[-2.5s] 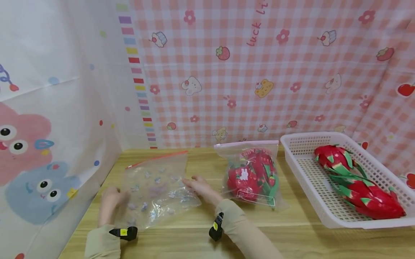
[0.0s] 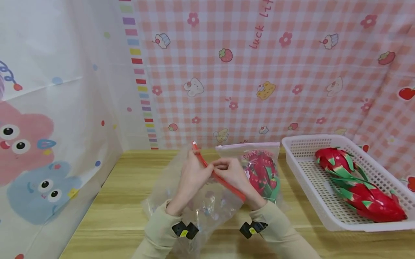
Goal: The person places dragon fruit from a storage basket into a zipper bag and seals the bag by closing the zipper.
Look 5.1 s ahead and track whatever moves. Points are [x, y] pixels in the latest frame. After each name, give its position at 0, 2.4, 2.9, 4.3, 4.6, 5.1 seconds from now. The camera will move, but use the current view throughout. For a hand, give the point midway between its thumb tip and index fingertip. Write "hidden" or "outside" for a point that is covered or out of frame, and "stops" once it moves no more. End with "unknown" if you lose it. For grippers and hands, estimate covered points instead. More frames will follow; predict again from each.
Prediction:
clear zipper bag with red zip strip: [198, 201] [198, 188] [197, 188] [198, 190] stops
left hand: [204, 156] [195, 152] [193, 152] [196, 151] stops
right hand: [211, 165] [349, 189] [349, 187] [241, 151] [231, 150] [221, 141]

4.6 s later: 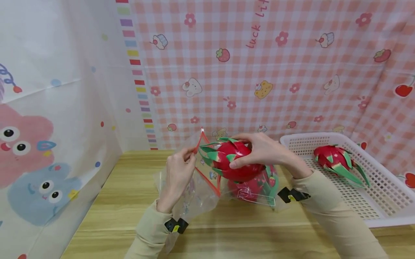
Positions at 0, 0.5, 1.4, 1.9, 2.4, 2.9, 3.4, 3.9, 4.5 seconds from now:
clear zipper bag with red zip strip: [196, 190] [197, 192] [193, 186] [191, 189] [193, 188] [192, 186] [196, 188] [198, 175] [205, 173]
left hand: [194, 150] [195, 151] [194, 150] [184, 147] [187, 148] [192, 148] [196, 154] [183, 143] [174, 147]
right hand: [229, 149] [219, 140] [204, 159] [205, 160] [209, 162] [210, 165] [204, 155] [223, 155] [227, 145]

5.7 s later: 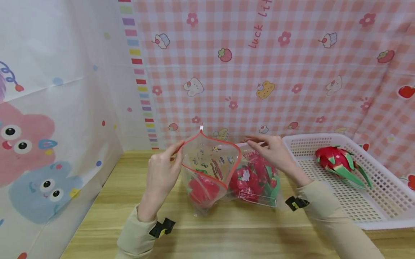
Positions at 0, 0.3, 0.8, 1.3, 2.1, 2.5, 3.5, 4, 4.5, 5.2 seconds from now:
clear zipper bag with red zip strip: [208, 170] [208, 169] [207, 170] [207, 169] [207, 169] [208, 170] [208, 171] [205, 172] [203, 179] [202, 183]
right hand: [246, 138] [295, 129] [327, 151] [325, 157] [323, 141] [314, 135] [264, 142] [234, 147] [209, 154] [199, 157]

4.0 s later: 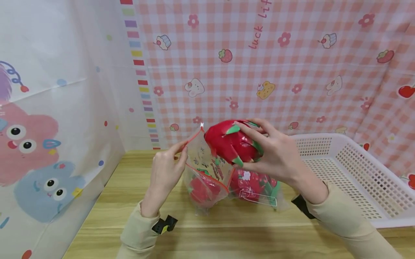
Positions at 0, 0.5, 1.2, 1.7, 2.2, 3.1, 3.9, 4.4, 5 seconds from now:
clear zipper bag with red zip strip: [206, 171] [205, 178] [203, 182] [204, 179] [210, 177] [206, 176] [202, 176] stops
left hand: [187, 144] [185, 144] [186, 144] [181, 147] [182, 146] [175, 140] [170, 161] [176, 148] [172, 142]
right hand: [235, 146] [210, 153] [200, 157] [205, 146] [231, 157] [229, 146] [229, 156] [230, 147] [230, 144]

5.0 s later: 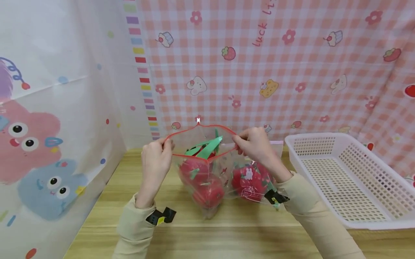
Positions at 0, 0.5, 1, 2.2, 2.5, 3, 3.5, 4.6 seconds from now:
clear zipper bag with red zip strip: [205, 173] [206, 172] [203, 174] [198, 177] [197, 177] [198, 179] [191, 177] [195, 177]
left hand: [174, 141] [190, 151] [198, 166] [160, 149] [156, 150] [154, 156] [218, 150] [223, 148]
right hand: [233, 144] [229, 149] [224, 147] [240, 145] [240, 145] [237, 147] [232, 149] [234, 145]

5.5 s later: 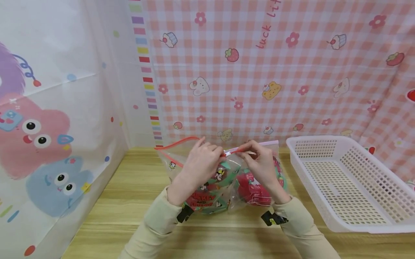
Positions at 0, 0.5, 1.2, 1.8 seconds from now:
left hand: [222, 157] [216, 145] [222, 147] [176, 145]
right hand: [235, 150] [232, 149] [235, 150] [244, 147]

